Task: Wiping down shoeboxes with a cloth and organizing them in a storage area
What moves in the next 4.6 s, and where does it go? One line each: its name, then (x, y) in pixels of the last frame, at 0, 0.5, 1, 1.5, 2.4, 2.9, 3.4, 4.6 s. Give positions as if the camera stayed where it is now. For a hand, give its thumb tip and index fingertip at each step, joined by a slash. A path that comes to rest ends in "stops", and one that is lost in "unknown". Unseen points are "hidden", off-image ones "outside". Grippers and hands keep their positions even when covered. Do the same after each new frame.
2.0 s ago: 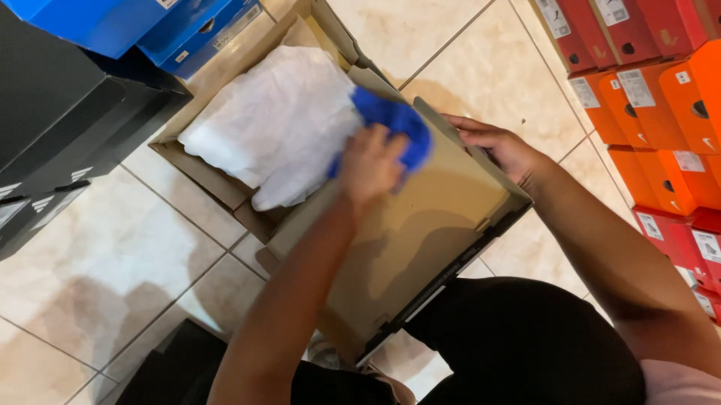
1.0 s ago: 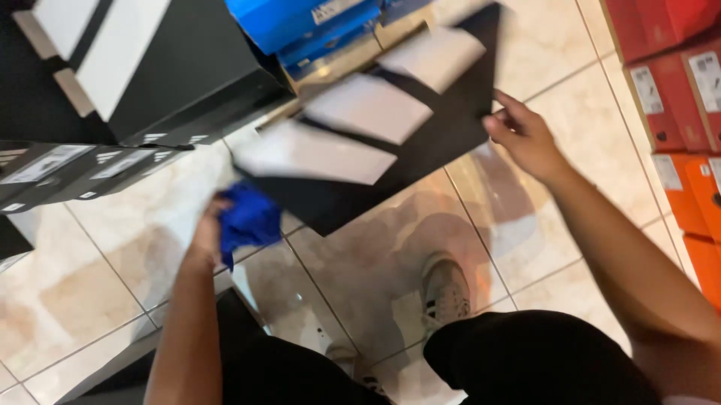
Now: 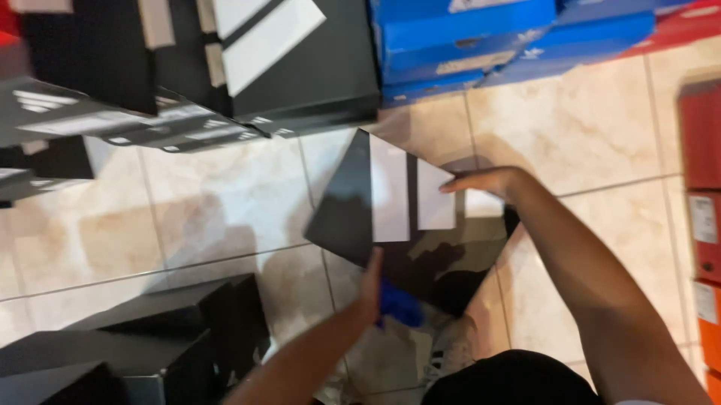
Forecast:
blue cloth: (398, 306) (354, 299) (339, 300) (256, 292) (238, 301) (237, 272) (262, 239) (306, 178)
black Adidas shoebox with white stripes: (411, 219) (413, 248) (419, 231) (354, 198) (328, 195) (313, 125) (281, 65) outside
left hand: (394, 233)/(390, 253) (384, 255)/(369, 246) (378, 280)/(351, 228) (255, 236)/(250, 191) (247, 261)/(245, 208) (226, 208)/(232, 171) (264, 195)/(209, 155) (282, 116)/(239, 69)
right hand: (446, 187)/(453, 166) (465, 250)/(468, 243) (484, 251)/(486, 219) (448, 204)/(448, 166) (417, 197)/(433, 156) (400, 101)/(405, 105) (383, 103)/(397, 44) (302, 101)/(278, 35)

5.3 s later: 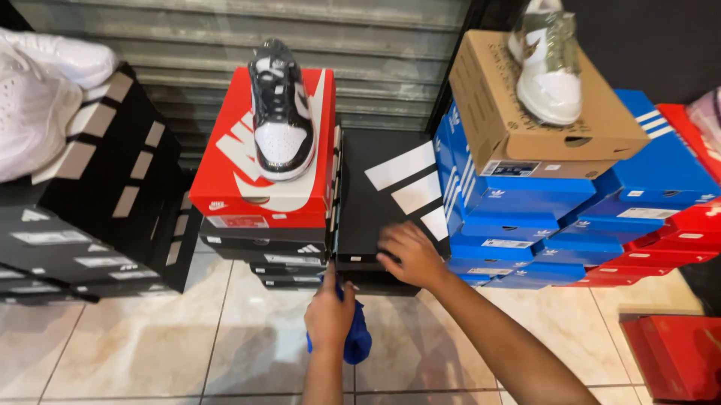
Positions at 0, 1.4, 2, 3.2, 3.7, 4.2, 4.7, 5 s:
blue cloth: (354, 335) outside outside (559, 220) (497, 141) (437, 186) (416, 189) (408, 216)
black Adidas shoebox with white stripes: (389, 197) (366, 220) (366, 220) hidden hidden hidden hidden hidden
black Adidas shoebox with white stripes: hidden outside outside (437, 85) (389, 54) (388, 109) (390, 121) (386, 145)
left hand: (349, 288)/(334, 267) outside outside (345, 223)/(336, 199) (321, 116)/(312, 145) (346, 136)/(331, 152) (356, 134)/(332, 139) (355, 154)/(332, 160)
right hand: (380, 262)/(382, 245) outside outside outside/(652, 22) (507, 38)/(498, 60) (456, 142)/(464, 151) (438, 164)/(452, 164) (435, 200)/(447, 191)

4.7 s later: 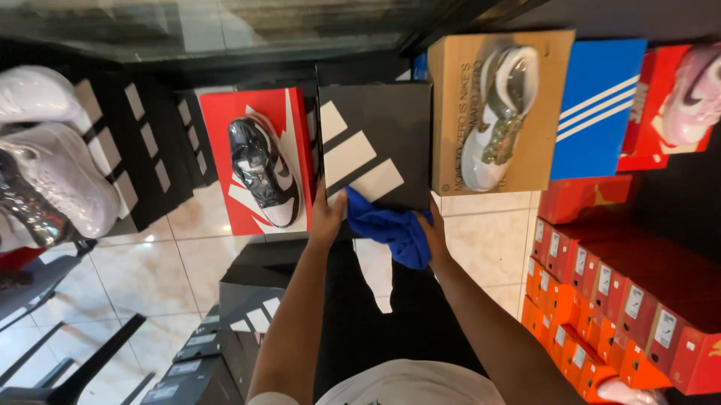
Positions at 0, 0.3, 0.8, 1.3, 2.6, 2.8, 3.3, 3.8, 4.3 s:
blue cloth: (391, 227) (389, 211) (373, 179) (384, 208) (221, 399) (217, 369) (241, 303) (271, 290) (301, 277)
black Adidas shoebox with white stripes: (375, 146) (373, 134) (364, 114) (376, 135) (376, 135) (376, 135) (376, 135) hidden hidden
black Adidas shoebox with white stripes: (252, 309) (252, 309) (252, 309) (252, 309) (252, 309) (252, 309) (253, 305) (261, 305) (268, 304)
left hand: (348, 190)/(328, 172) (347, 173)/(329, 161) (338, 150)/(320, 144) (361, 210)/(348, 204) outside/(207, 403) (231, 374)/(227, 368) (265, 331)/(262, 328) (267, 317)/(267, 325) (270, 319)/(269, 327)
right hand: (408, 210)/(422, 187) (409, 199)/(421, 181) (403, 175)/(412, 161) (397, 229)/(395, 218) outside/(215, 392) (235, 378)/(208, 362) (264, 314)/(251, 316) unknown

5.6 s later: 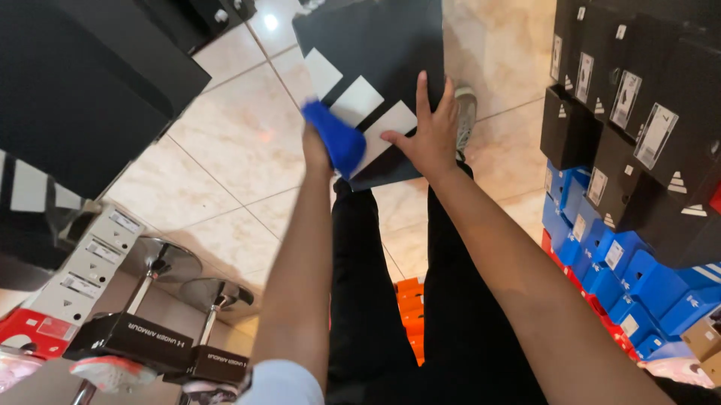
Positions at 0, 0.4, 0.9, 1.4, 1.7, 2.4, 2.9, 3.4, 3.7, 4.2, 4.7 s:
blue cloth: (337, 138) (324, 98) (392, 123) (422, 74) (425, 28) (510, 190) (486, 48) (500, 154) (504, 34) (389, 139) (339, 137)
black Adidas shoebox with white stripes: (377, 90) (376, 92) (377, 78) (376, 80) (384, 85) (419, 84) (419, 94) (424, 86) (430, 102) (432, 88) (372, 61)
left hand: (312, 124)/(321, 115) (310, 116)/(313, 106) (390, 125)/(364, 99) (343, 95)/(310, 62) (344, 98)/(308, 68) (513, 212)/(504, 152) (505, 75)/(485, 45) (500, 169)/(516, 154) (516, 41)/(525, 14) (386, 148)/(383, 133) (348, 104)/(308, 76)
right hand: (378, 137)/(421, 80) (373, 138)/(422, 77) (419, 139)/(456, 94) (426, 97)/(443, 66) (443, 33)/(458, 7) (528, 237)/(520, 180) (504, 203)/(517, 144) (527, 197)/(531, 146) (532, 199)/(540, 140) (510, 198)/(520, 138) (412, 74)/(429, 44)

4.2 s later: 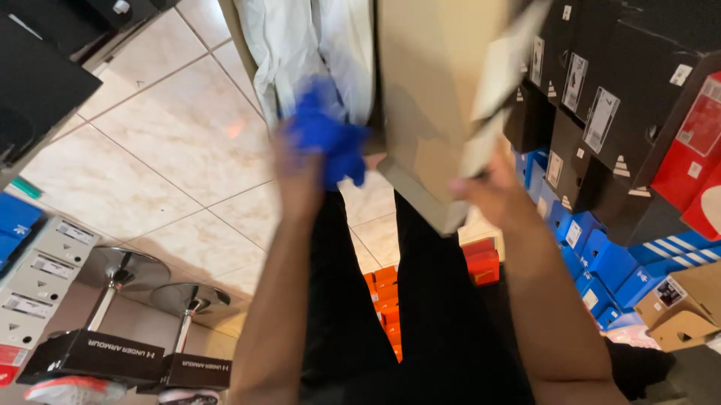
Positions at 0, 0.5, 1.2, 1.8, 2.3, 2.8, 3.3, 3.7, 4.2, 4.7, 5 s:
blue cloth: (324, 137) (278, 133) (317, 319) outside outside (709, 381) (715, 323) (619, 231) outside outside outside
black Adidas shoebox with white stripes: (372, 79) (312, 48) (391, 190) (658, 389) outside outside outside (687, 159) outside outside outside
left hand: (321, 146)/(318, 131) (283, 98)/(239, 67) (333, 301)/(304, 231) outside outside outside outside (680, 212)/(678, 165) outside outside outside
right hand: (455, 192)/(464, 130) (348, 65)/(368, 30) (495, 295)/(511, 215) outside outside outside outside (704, 242)/(665, 230) outside outside outside

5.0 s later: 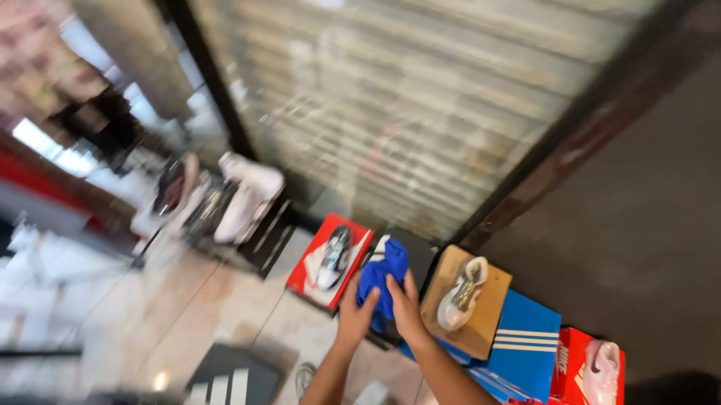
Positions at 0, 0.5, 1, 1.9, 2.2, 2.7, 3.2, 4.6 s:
blue cloth: (382, 276) (226, 402) (186, 400) hidden hidden (269, 391) outside (189, 400)
black Adidas shoebox with white stripes: (233, 380) (233, 380) (233, 380) (231, 393) (228, 393) (229, 392) (223, 394) (227, 386)
left hand: (376, 294)/(367, 274) outside/(213, 403) outside outside outside outside outside (170, 399)/(182, 394)
right hand: (389, 280)/(388, 265) outside/(239, 356) outside/(190, 377) unknown

